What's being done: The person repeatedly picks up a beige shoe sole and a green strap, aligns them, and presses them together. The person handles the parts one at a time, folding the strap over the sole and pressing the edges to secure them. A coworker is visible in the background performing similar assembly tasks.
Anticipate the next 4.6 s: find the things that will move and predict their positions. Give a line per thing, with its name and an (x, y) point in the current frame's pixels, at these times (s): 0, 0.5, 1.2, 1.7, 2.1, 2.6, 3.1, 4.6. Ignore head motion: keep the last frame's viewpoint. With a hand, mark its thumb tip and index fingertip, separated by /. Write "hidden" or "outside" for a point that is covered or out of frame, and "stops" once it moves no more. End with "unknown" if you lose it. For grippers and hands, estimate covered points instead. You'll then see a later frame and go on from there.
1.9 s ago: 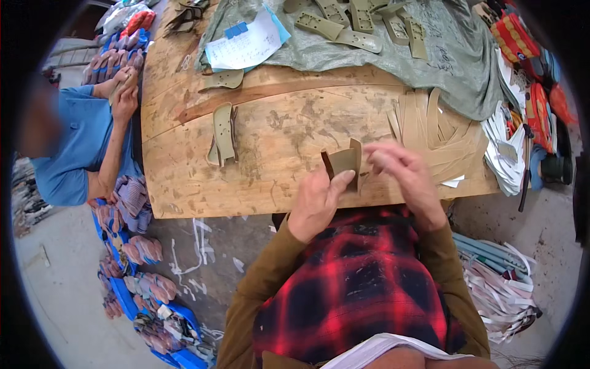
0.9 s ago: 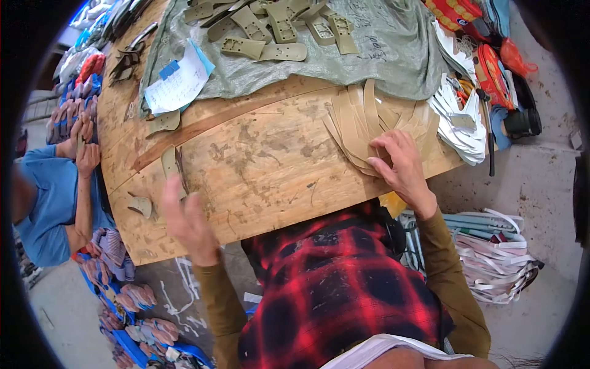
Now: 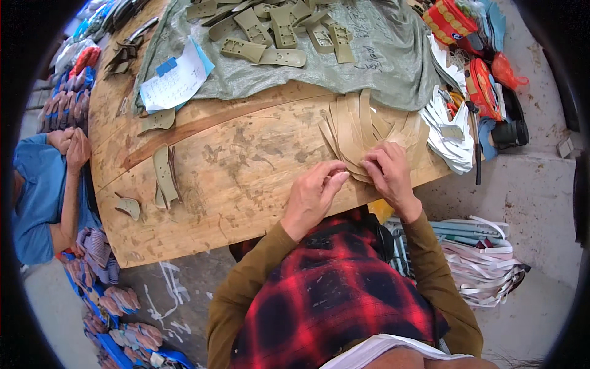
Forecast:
tan V-shaped strip: hidden (351, 148) (310, 154) (238, 180) (211, 175) (250, 153) (283, 165) (284, 187)
olive perforated shank piece: (243, 50) (243, 50) (243, 50) (244, 47) (283, 59) (309, 185) (323, 198) (323, 173)
left hand: (344, 176)/(341, 167) (340, 177)/(341, 171) (324, 156)/(344, 145) (222, 179)/(229, 160) (194, 175)/(206, 153) (236, 149)/(253, 131) (261, 157)/(283, 139) (276, 178)/(296, 159)
right hand: (366, 165)/(371, 159) (369, 163)/(370, 157) (347, 163)/(344, 154) (255, 53)/(264, 39) (299, 60)/(294, 53) (348, 169)/(339, 175) (323, 193)/(314, 174) (316, 190)/(315, 165)

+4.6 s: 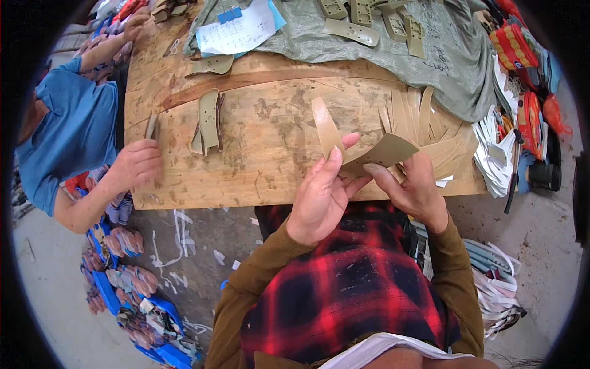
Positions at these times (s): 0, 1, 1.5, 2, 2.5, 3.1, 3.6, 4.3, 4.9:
tan V-shaped strip: (337, 159) (357, 167) (329, 168) (330, 178) (328, 124) (347, 153) (349, 155) (320, 176) (234, 173)
olive perforated shank piece: (380, 155) (354, 182) (349, 177) (349, 182) (320, 162) (329, 179) (340, 167) (332, 185) (237, 176)
left hand: (333, 147)/(355, 134) (337, 176)/(344, 160) (339, 172)/(345, 157) (341, 148)/(351, 150) (336, 168)/(334, 133) (329, 173)/(321, 168) (328, 162)/(327, 154) (344, 186)/(348, 170) (191, 151)/(180, 137)
right hand: (370, 170)/(376, 145) (366, 185)/(368, 172) (356, 188)/(356, 164) (352, 196)/(351, 173) (374, 166)/(368, 133) (357, 150)/(343, 149) (363, 157)/(350, 149) (348, 153)/(344, 166) (420, 156)/(427, 151)

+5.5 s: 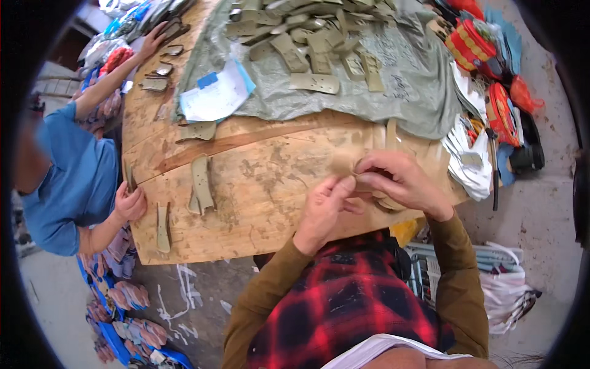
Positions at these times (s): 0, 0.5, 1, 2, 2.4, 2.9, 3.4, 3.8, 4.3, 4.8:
tan V-shaped strip: (348, 171) (267, 187) (292, 189) (311, 195) (312, 196) (333, 199) (331, 202) (325, 199) (315, 209) (315, 214)
olive perforated shank piece: (314, 83) (315, 83) (387, 96) (344, 183) (346, 199) (331, 220) (324, 216) (321, 209) (329, 216) (328, 219)
left hand: (350, 179)/(363, 174) (254, 189)/(262, 171) (267, 182)/(284, 166) (302, 188)/(323, 171) (294, 189)/(322, 171) (303, 207)/(303, 200) (298, 215)/(310, 204) (295, 207)/(305, 200) (302, 202)/(320, 191) (314, 196)/(332, 195)
right hand: (368, 176)/(365, 170) (322, 85)/(325, 73) (388, 95)/(387, 93) (336, 196)/(330, 175) (339, 210)/(343, 194) (343, 222)/(339, 212) (336, 220)/(335, 212) (333, 216)/(332, 208) (336, 225)/(328, 201) (334, 234)/(328, 217)

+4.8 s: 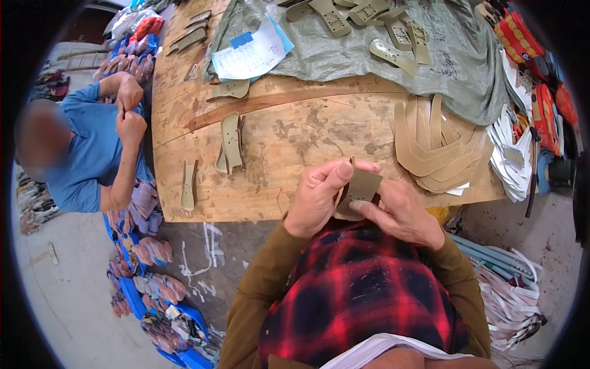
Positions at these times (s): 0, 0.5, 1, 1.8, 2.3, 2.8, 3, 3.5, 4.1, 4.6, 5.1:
tan V-shaped strip: (346, 184) (351, 171) (353, 172) (373, 171) (364, 169) (373, 173) (363, 167) (337, 197) (195, 158) stops
olive perforated shank piece: (360, 192) (365, 175) (341, 197) (370, 190) (357, 172) (365, 177) (360, 169) (340, 199) (198, 155) stops
tan V-shaped strip: hidden hidden hidden hidden hidden hidden hidden hidden (416, 151) (316, 161) (302, 154)
olive perforated shank piece: (394, 57) (394, 57) (394, 57) (394, 57) (394, 57) (394, 57) (394, 57) (394, 57) (394, 57) (392, 56) (386, 108)
left hand: (346, 165)/(365, 166) (354, 185)/(362, 180) (350, 200)/(343, 176) (355, 181)/(352, 179) (356, 182)/(345, 176) (359, 180)/(354, 170) (354, 179)/(348, 166) (339, 198)/(339, 183) (363, 184)/(369, 170) (310, 157)/(321, 147) (295, 151)/(301, 136)
right hand: (364, 208)/(359, 189) (367, 196)/(365, 174) (371, 177)/(360, 178) (379, 172)/(371, 168) (388, 156)/(369, 158) (390, 162)/(376, 163) (418, 153)/(400, 144) (414, 128)/(404, 136) (425, 168)/(433, 164) (405, 61)/(415, 56) (396, 108)/(402, 100)

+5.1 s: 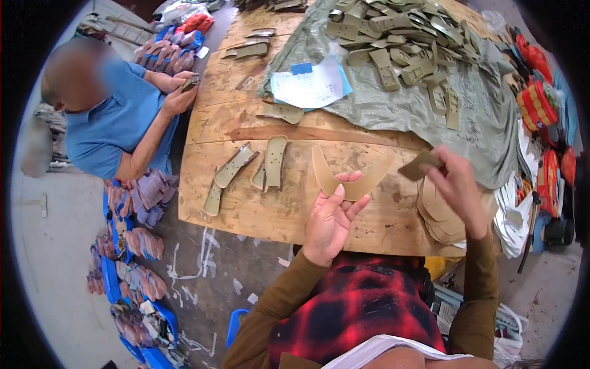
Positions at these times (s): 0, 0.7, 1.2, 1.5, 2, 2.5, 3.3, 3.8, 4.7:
tan V-shaped strip: (345, 190) (347, 182) (360, 190) (361, 195) (386, 206) (382, 219) (384, 215) (396, 224) (383, 222)
olive perforated shank piece: (420, 166) hidden hidden hidden (433, 204) (413, 217) (412, 225) (395, 242) (393, 236)
left hand: (339, 186)/(347, 175) (337, 180)/(346, 168) (352, 184)/(363, 174) (353, 189)/(364, 176) (364, 187)/(388, 181) (371, 202)/(394, 197) (378, 204)/(397, 201) (378, 230)/(381, 220) (362, 216)/(383, 216)
right hand: (428, 167)/(434, 162) (502, 314)/(492, 317) outside/(511, 352) outside/(510, 360) (433, 209)/(428, 201) (408, 227)/(409, 209) (407, 231)/(409, 217) (399, 245)/(399, 234) (391, 244)/(394, 235)

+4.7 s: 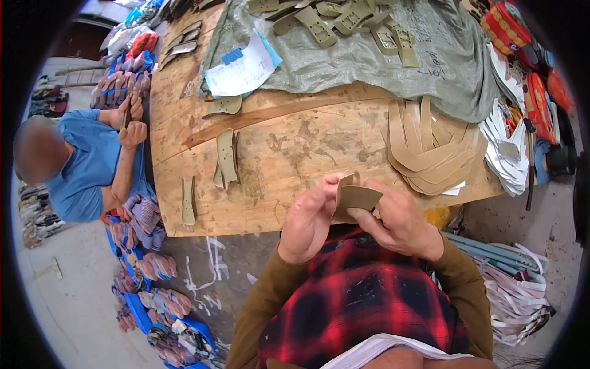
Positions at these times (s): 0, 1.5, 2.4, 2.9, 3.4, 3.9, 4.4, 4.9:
tan V-shaped strip: (342, 189) (339, 197) (341, 168) (355, 176) (364, 175) (360, 182) (258, 161) (238, 137)
olive perforated shank piece: (356, 203) (352, 201) (331, 202) (342, 203) (358, 190) (348, 184) (264, 160) (237, 134)
tan V-shaped strip: hidden hidden hidden hidden hidden hidden (410, 157) (376, 163)
left hand: (316, 189)/(342, 183) (344, 160)/(345, 174) (330, 196)/(329, 175) (336, 198)/(331, 192) (339, 189)/(342, 182) (352, 189)/(351, 181) (267, 162)/(257, 149) (379, 173)/(385, 165)
right hand: (359, 212)/(359, 201) (356, 213)/(349, 196) (369, 191)/(374, 149) (355, 178)/(349, 171) (376, 174)/(366, 173) (377, 170)/(364, 166) (428, 149)/(429, 145) (397, 180)/(402, 175)

